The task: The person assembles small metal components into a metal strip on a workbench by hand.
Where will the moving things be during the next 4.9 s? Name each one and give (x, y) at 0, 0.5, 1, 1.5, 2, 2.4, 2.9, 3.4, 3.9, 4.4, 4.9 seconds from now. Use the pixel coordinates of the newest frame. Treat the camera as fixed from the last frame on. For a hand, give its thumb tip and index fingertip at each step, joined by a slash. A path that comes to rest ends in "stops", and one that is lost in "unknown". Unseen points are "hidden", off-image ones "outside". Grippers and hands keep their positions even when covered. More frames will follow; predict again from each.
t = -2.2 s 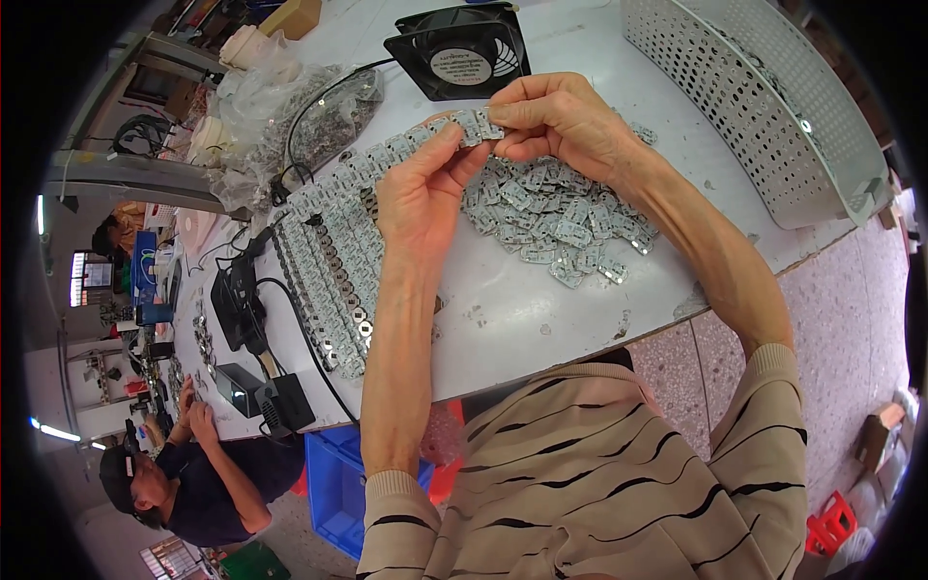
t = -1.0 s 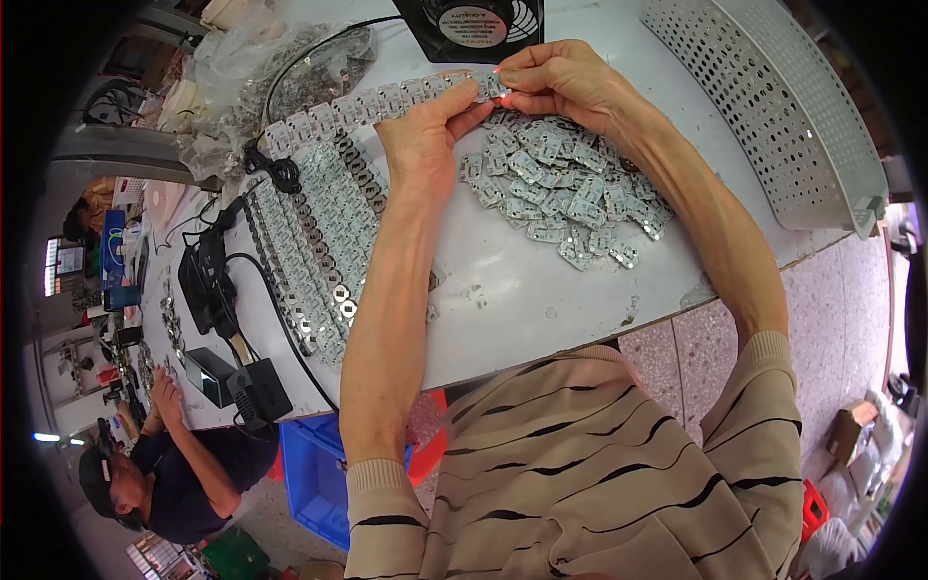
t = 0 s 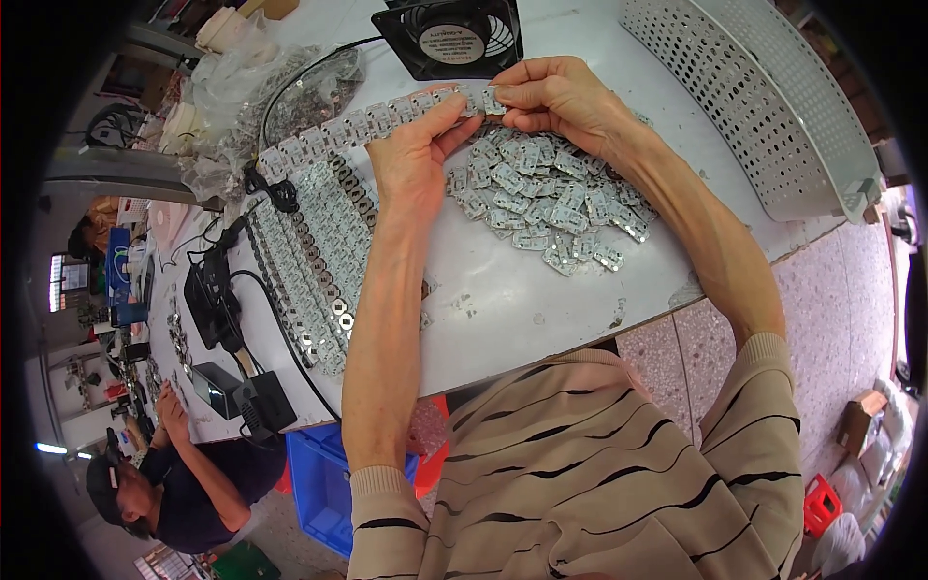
strip of linked small white circuit boards: (374, 120) (373, 122) (365, 107) (403, 86) (365, 121) (362, 121) (367, 123) (377, 128) (385, 124) (377, 128) (382, 116)
silver coin cell battery: hidden hidden hidden (526, 62) (490, 110) (485, 115) hidden hidden hidden hidden hidden
small white circuit board: hidden hidden hidden hidden (464, 110) (466, 114) (475, 117) (485, 112) (498, 104) (492, 106) (485, 100)
left hand: (453, 100)/(456, 92) (467, 109)/(465, 98) (479, 110)/(475, 113) (497, 142)/(491, 143) (431, 93)/(449, 95) (442, 98)/(455, 100) (453, 102)/(463, 102) (442, 110)/(447, 98) (451, 104)/(460, 93) (466, 105)/(457, 90) (460, 99)/(450, 88)
right hand: (500, 92)/(494, 90) (500, 97)/(495, 95) (497, 101)/(499, 101) (529, 56)/(526, 65) (495, 101)/(491, 103) (488, 109)/(486, 109) (484, 107)/(483, 103) (487, 99)/(482, 100) (498, 89)/(492, 94) (494, 96)/(486, 98) (498, 93)/(487, 87)

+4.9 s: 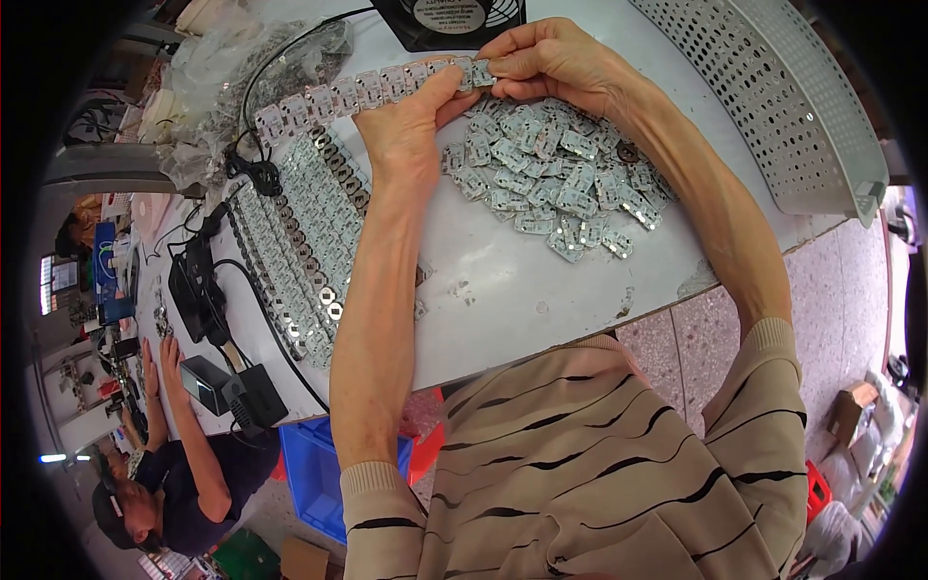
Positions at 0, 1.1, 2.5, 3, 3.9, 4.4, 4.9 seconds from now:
strip of linked small white circuit boards: (370, 90) (368, 87) (362, 98) (383, 74) (359, 100) stops
silver coin cell battery: hidden hidden hidden (508, 85) (482, 87) (486, 89) hidden
small white circuit board: (483, 72) (479, 68) (494, 91) (504, 98) hidden hidden hidden
left hand: (457, 72)/(446, 59) (457, 65)/(447, 52) (455, 79)/(458, 73) (491, 93)/(486, 92) (426, 68)/(446, 68) (436, 70)/(448, 63) (447, 69)/(455, 63)
right hand: (498, 65)/(485, 60) (491, 63)/(481, 56) (503, 80)/(490, 70) (509, 76)/(508, 79) (488, 79)/(482, 78) stops

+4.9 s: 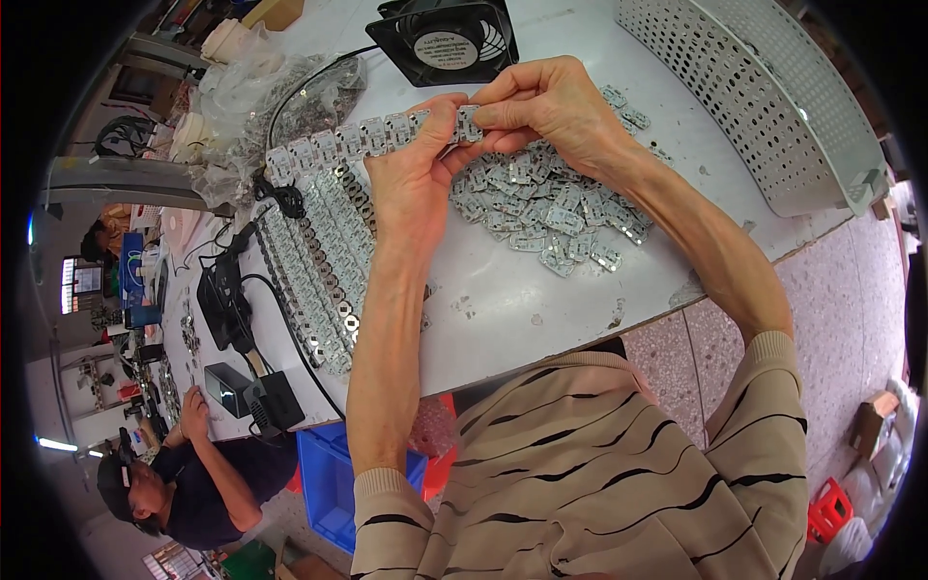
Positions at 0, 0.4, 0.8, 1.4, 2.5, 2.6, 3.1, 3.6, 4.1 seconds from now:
strip of linked small white circuit boards: (373, 138) (384, 130) (390, 131) (389, 129) (392, 124) (389, 125) (390, 131) (375, 134) (402, 119)
small white circuit board: (470, 125) (483, 112) (480, 105) (489, 112) (481, 108) (482, 109) (495, 115) (484, 117) (500, 126)
left hand: (443, 105)/(453, 98) (432, 113)/(441, 98) (427, 111)/(435, 98) (453, 108)/(448, 95) (444, 107)/(442, 95) (443, 108)/(442, 96) (456, 115)/(455, 104) (444, 115)/(445, 107) (478, 125)/(477, 128)
right hand: (481, 115)/(479, 109) (487, 100)/(483, 99) (486, 91)/(479, 93) (489, 97)/(484, 99) (489, 99)/(481, 94) (494, 103)/(485, 98) (497, 107)/(490, 104) (493, 109)/(487, 105) (507, 96)/(508, 99)

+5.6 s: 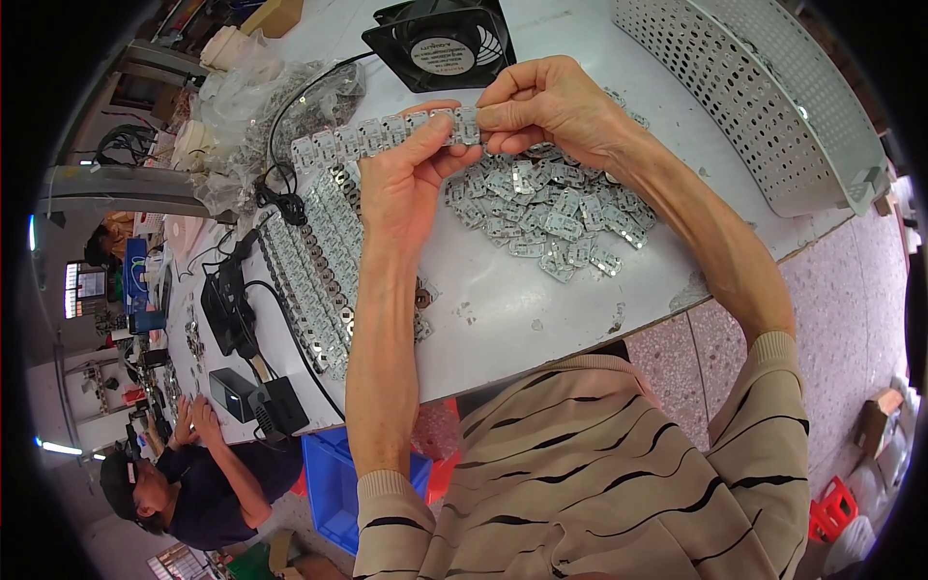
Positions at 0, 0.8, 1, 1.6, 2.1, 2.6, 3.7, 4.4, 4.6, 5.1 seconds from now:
strip of linked small white circuit boards: (384, 135) (393, 135) (404, 133) (400, 134) (400, 134) (398, 130) (401, 131) (396, 132) (400, 131) (382, 134)
silver coin cell battery: hidden hidden hidden hidden hidden hidden hidden hidden (506, 78) (489, 102)
small white circuit board: (468, 126) (479, 115) (485, 114) (490, 113) (493, 114) (484, 110) (490, 118) (483, 137) hidden hidden
left hand: (442, 120)/(451, 108) (437, 119)/(447, 108) (439, 121)/(453, 111) (448, 121)/(455, 115) (456, 122)/(458, 112) (456, 115)/(451, 103) (460, 123)/(457, 111) (467, 127)/(466, 125) (477, 137)/(473, 136) (426, 111)/(448, 107)
right hand: (483, 120)/(483, 118) (481, 101)/(479, 106) (484, 102)/(478, 106) (486, 101)/(486, 106) (490, 101)/(490, 107) (485, 102)/(480, 104) (494, 106)/(490, 107) (483, 115)/(484, 117) (515, 64)/(513, 72) (492, 93)/(488, 93)

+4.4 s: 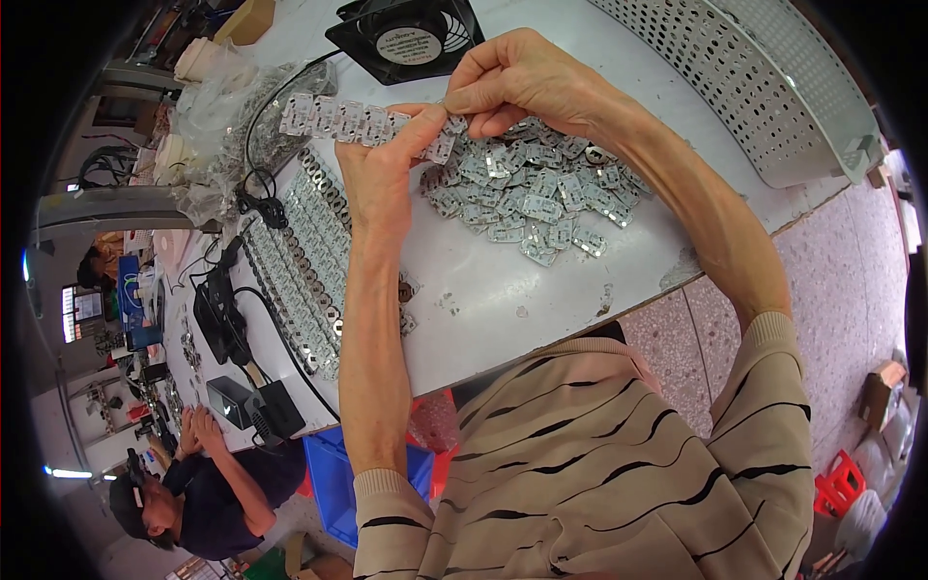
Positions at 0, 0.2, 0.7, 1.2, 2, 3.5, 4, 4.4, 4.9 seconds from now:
strip of linked small white circuit boards: (365, 125) (370, 123) (351, 128) (359, 128) (360, 125) (374, 122) stops
silver coin cell battery: hidden (475, 61) (459, 85) (450, 110) hidden hidden hidden hidden hidden
small white circuit board: hidden hidden (424, 111) (434, 114) (437, 107) (452, 104) (451, 99) (453, 99) (458, 102)
left hand: (437, 113)/(437, 111) (449, 123)/(444, 121) (393, 100)/(417, 95) (407, 104)/(423, 96) (395, 106)/(415, 91) (424, 107)/(421, 100) stops
right hand: (452, 100)/(455, 102) (483, 45)/(482, 54) (460, 77)/(458, 77) (450, 104)/(449, 99) (442, 97)/(440, 97) (454, 93)/(451, 97) (452, 93)/(450, 92) (458, 91)/(456, 90) (462, 91)/(457, 91)

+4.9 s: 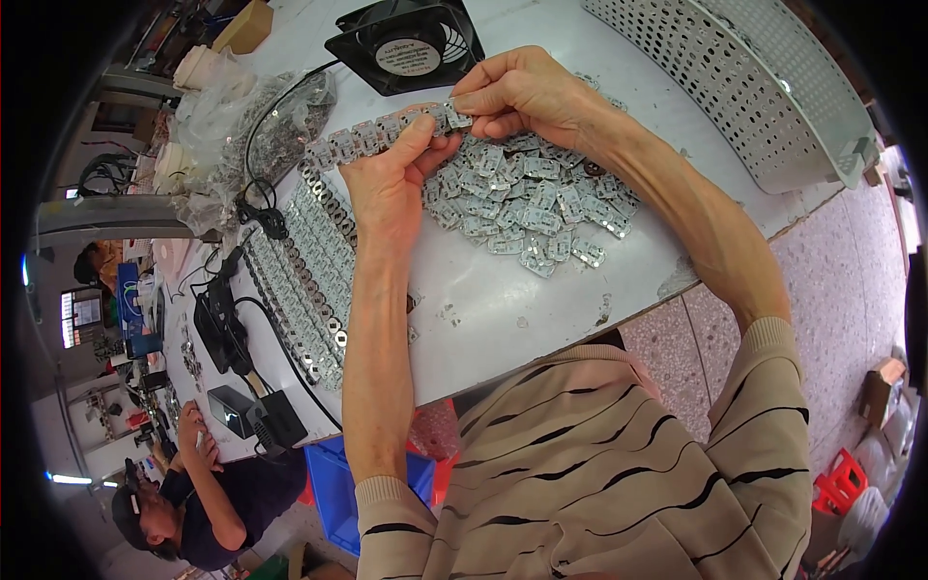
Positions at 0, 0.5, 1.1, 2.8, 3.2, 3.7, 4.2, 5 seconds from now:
strip of linked small white circuit boards: (380, 135) (354, 136) (366, 135) (379, 143) stops
left hand: (429, 121)/(425, 112) (410, 121)/(418, 122) (434, 144)/(434, 143) (406, 124)/(424, 113) (408, 127)/(416, 118) (406, 128)/(410, 121) stops
right hand: (462, 104)/(457, 104) (450, 110)/(452, 107) (478, 50)/(476, 60) (447, 114)/(446, 108) (447, 118)/(443, 114) (447, 120)/(443, 122) (449, 123)/(444, 127) (443, 129)/(445, 133)

